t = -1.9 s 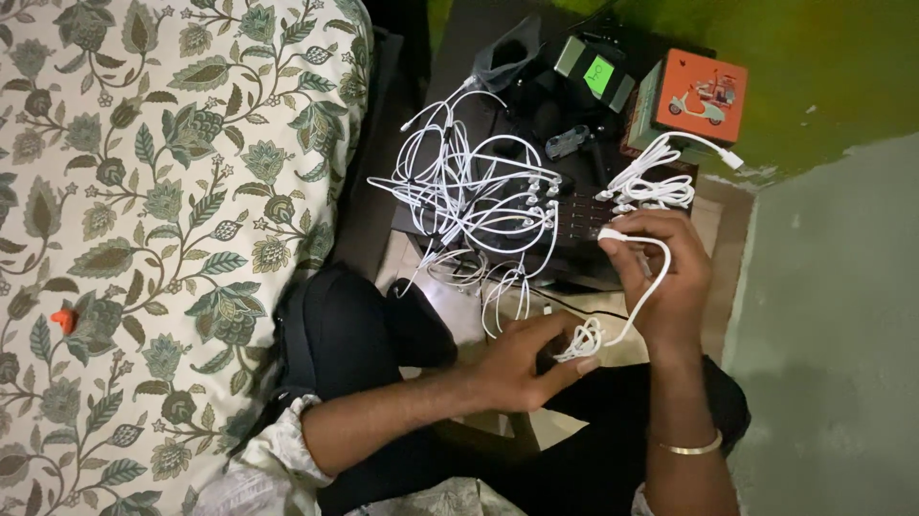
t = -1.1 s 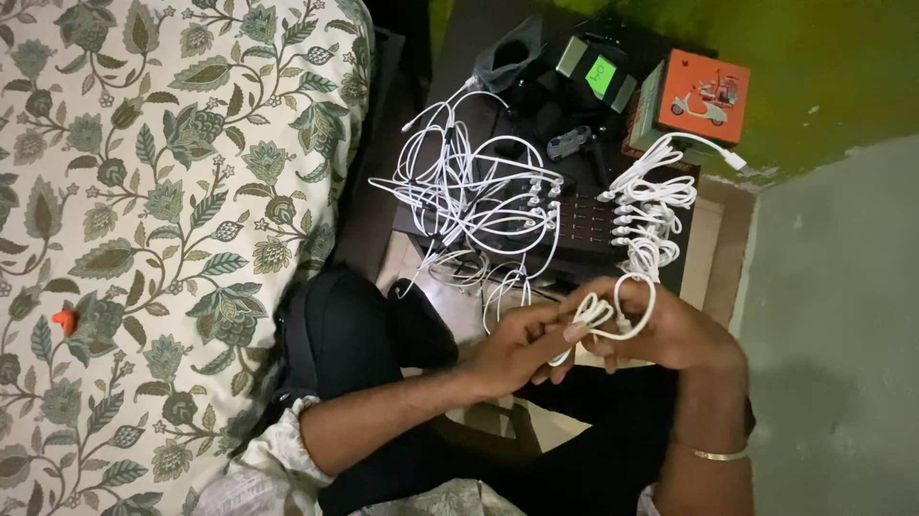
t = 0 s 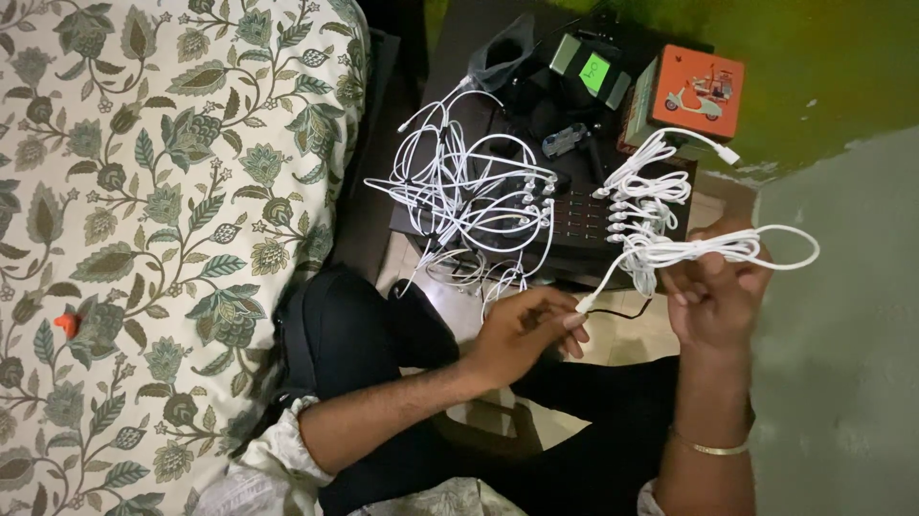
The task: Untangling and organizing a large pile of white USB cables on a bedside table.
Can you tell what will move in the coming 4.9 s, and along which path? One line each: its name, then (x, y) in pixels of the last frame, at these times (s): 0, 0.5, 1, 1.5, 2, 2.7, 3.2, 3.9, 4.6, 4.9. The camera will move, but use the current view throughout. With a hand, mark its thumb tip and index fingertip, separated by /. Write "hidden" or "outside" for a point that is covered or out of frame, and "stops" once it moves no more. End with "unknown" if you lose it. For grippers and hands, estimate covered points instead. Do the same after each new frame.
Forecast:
coiled white USB cable: (696, 249) (680, 257) (674, 250) (647, 255) (588, 254) (582, 371) (558, 334) (552, 332) (552, 329) (560, 336)
left hand: (571, 321)/(577, 313) (580, 331)/(585, 330) (571, 330)/(565, 336) (570, 317)/(563, 313) (540, 321)/(538, 302) (574, 490)/(572, 467) (582, 438)/(583, 415) stops
right hand: (714, 257)/(706, 245) (678, 263)/(676, 266) (668, 249)/(679, 243) (641, 245)/(651, 245) (626, 254)/(608, 236) (584, 236)/(589, 216) (574, 224)/(569, 206) (569, 222)/(567, 207) (568, 222)/(569, 206) (584, 227)/(580, 213)

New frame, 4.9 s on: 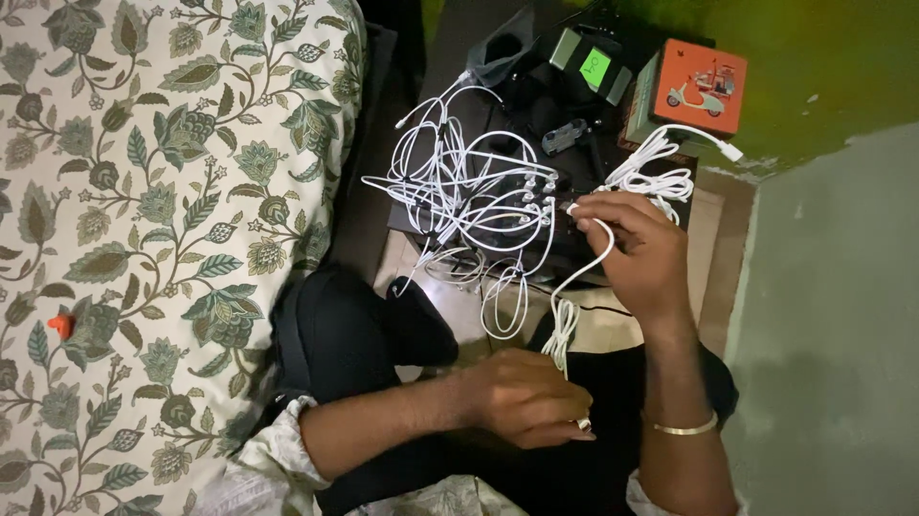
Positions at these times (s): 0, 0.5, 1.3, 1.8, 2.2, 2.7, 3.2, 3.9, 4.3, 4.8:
coiled white USB cable: (561, 333) (576, 334) (584, 336) (591, 351) (568, 342) (565, 336) (561, 333) stops
right hand: (584, 223)/(581, 209) (625, 222)/(634, 213) (638, 240)/(675, 235) (631, 275)/(637, 280) (585, 236)/(623, 198) (584, 231)/(598, 188) (577, 228)/(586, 190) (573, 231)/(578, 207) (572, 227)/(583, 217) (569, 230)/(574, 204)

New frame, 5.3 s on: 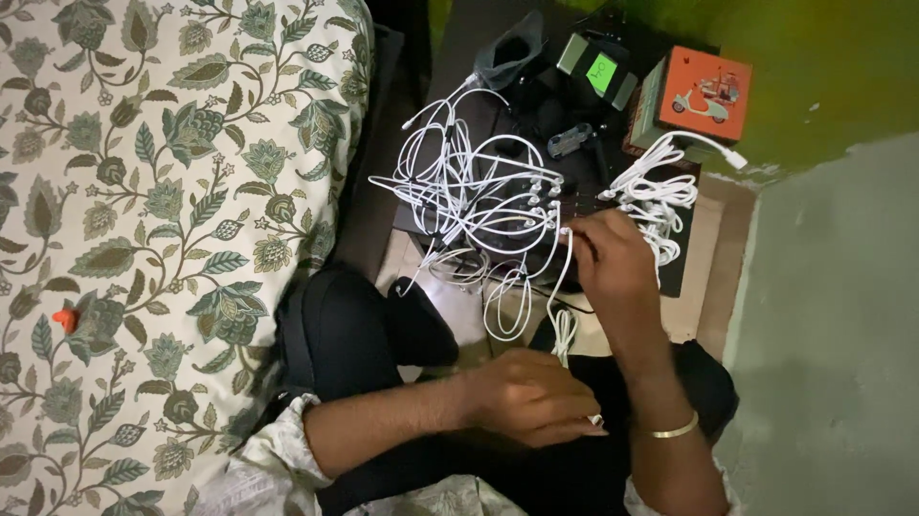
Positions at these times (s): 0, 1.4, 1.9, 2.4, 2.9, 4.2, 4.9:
coiled white USB cable: (563, 333) (556, 323) (557, 317) (558, 317) (557, 307) (546, 269) (555, 272)
left hand: (596, 435)/(587, 414) (590, 410)/(581, 389) (591, 405)/(585, 383) (589, 405)/(583, 385) (599, 396)/(590, 367) (553, 305)/(540, 270) (553, 308)/(540, 271)
right hand: (571, 235)/(573, 225) (565, 234)/(564, 225) (585, 233)/(587, 214) (567, 231)/(566, 219) (610, 232)/(609, 216) (721, 209)/(701, 212) (569, 232)/(569, 211)

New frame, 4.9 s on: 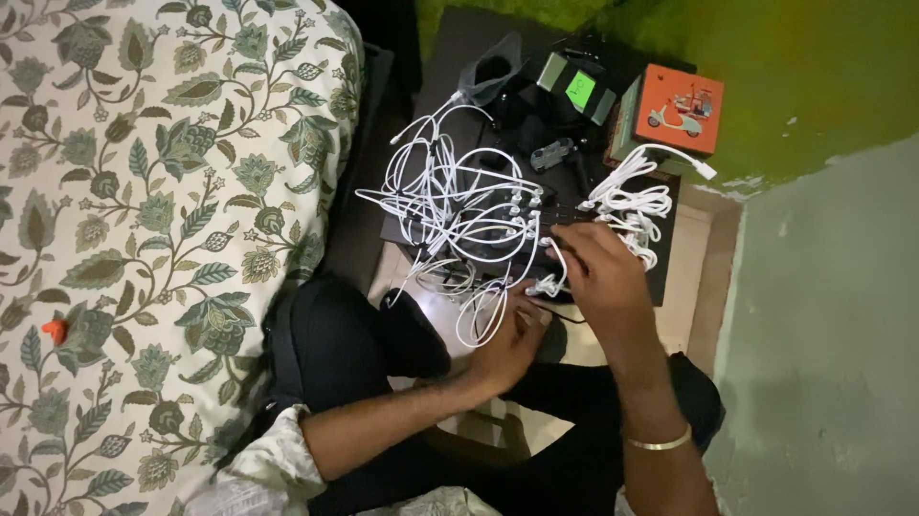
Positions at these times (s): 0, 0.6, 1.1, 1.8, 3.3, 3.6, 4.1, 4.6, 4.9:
coiled white USB cable: (546, 285) (549, 278) (551, 275) (552, 272) (555, 317) (559, 314) (543, 320) (526, 324) (617, 304)
left hand: (545, 321)/(532, 285) (550, 325)/(531, 246) (552, 325)/(532, 246) (560, 325)/(531, 248) (574, 358)/(570, 342) (570, 349)/(548, 350) (543, 352)/(538, 354) (460, 327)/(489, 314) (501, 295)/(522, 302)
right hand: (558, 247)/(558, 226) (556, 247)/(552, 236) (553, 248)/(556, 237) (559, 248)/(557, 239) (551, 298)/(559, 288) (583, 274)/(596, 265) (571, 279)/(585, 263) (543, 367)/(533, 314) (609, 332)/(594, 309)

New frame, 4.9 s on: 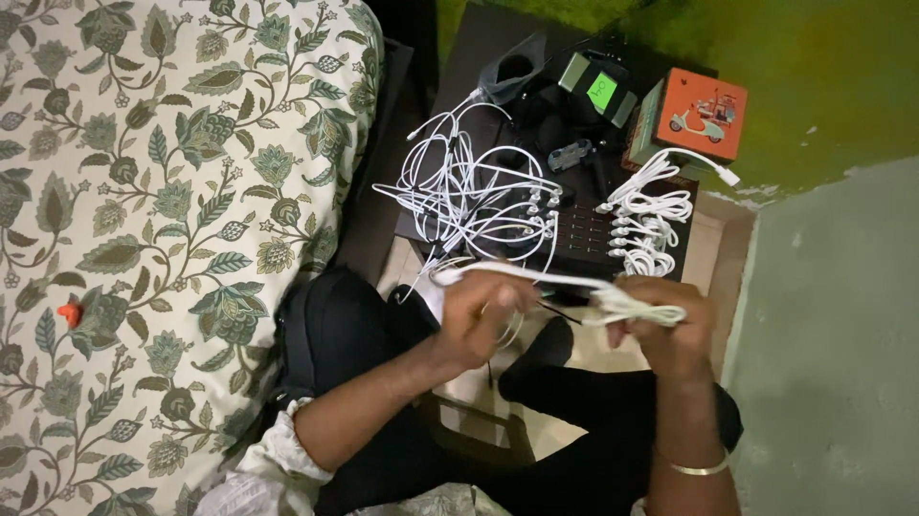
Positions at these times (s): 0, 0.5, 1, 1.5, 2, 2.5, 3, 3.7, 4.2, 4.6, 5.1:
coiled white USB cable: (625, 305) (588, 310) (542, 296) (559, 335) (560, 324) (557, 322) (557, 322) (554, 315) stops
coiled white USB cable: (640, 264) (640, 264) (640, 264) (640, 264) (641, 268) (651, 265) (654, 260) (620, 285) (605, 280) (602, 281) (613, 285)
left hand: (510, 293)/(530, 301) (565, 331)/(562, 253) (530, 302)/(541, 284) (574, 340)/(561, 328) (574, 316)/(586, 287) (582, 315)/(577, 243) (582, 318)/(579, 248) (578, 318)/(578, 248) stops
right hand: (617, 333)/(601, 310) (583, 327)/(596, 333) (657, 288)/(607, 277) (630, 248)/(641, 243) (617, 268)/(652, 237) (623, 265)/(646, 241) (633, 259)/(666, 247) (626, 268)/(614, 235) (608, 255)/(625, 245) (607, 255)/(624, 256) (603, 250)/(623, 260)

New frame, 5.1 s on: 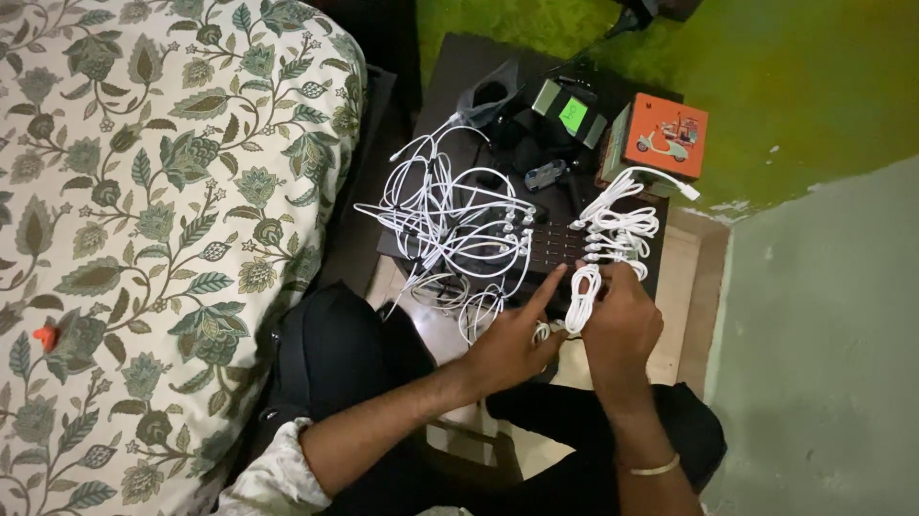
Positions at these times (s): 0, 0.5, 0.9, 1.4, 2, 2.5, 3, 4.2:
coiled white USB cable: (543, 331) (543, 330) (538, 333) (554, 353) (561, 331) (546, 334) (547, 339) (548, 327)
coiled white USB cable: (582, 298) (583, 299) (624, 327) (586, 354) (603, 333) (604, 340) (559, 341) hidden
left hand: (564, 338)/(559, 260) (562, 338)/(558, 261) (562, 339)/(556, 264) (541, 305)/(565, 313) (559, 332)/(561, 314) (537, 302)/(554, 316) (547, 316)/(559, 305) (567, 343)/(551, 259)
right hand: (581, 269)/(601, 277) (581, 263)/(601, 274) (616, 263)/(633, 272) (553, 297)/(575, 289) (581, 277)/(599, 266) (573, 284)/(589, 274) (546, 294)/(548, 278) (603, 263)/(616, 256)

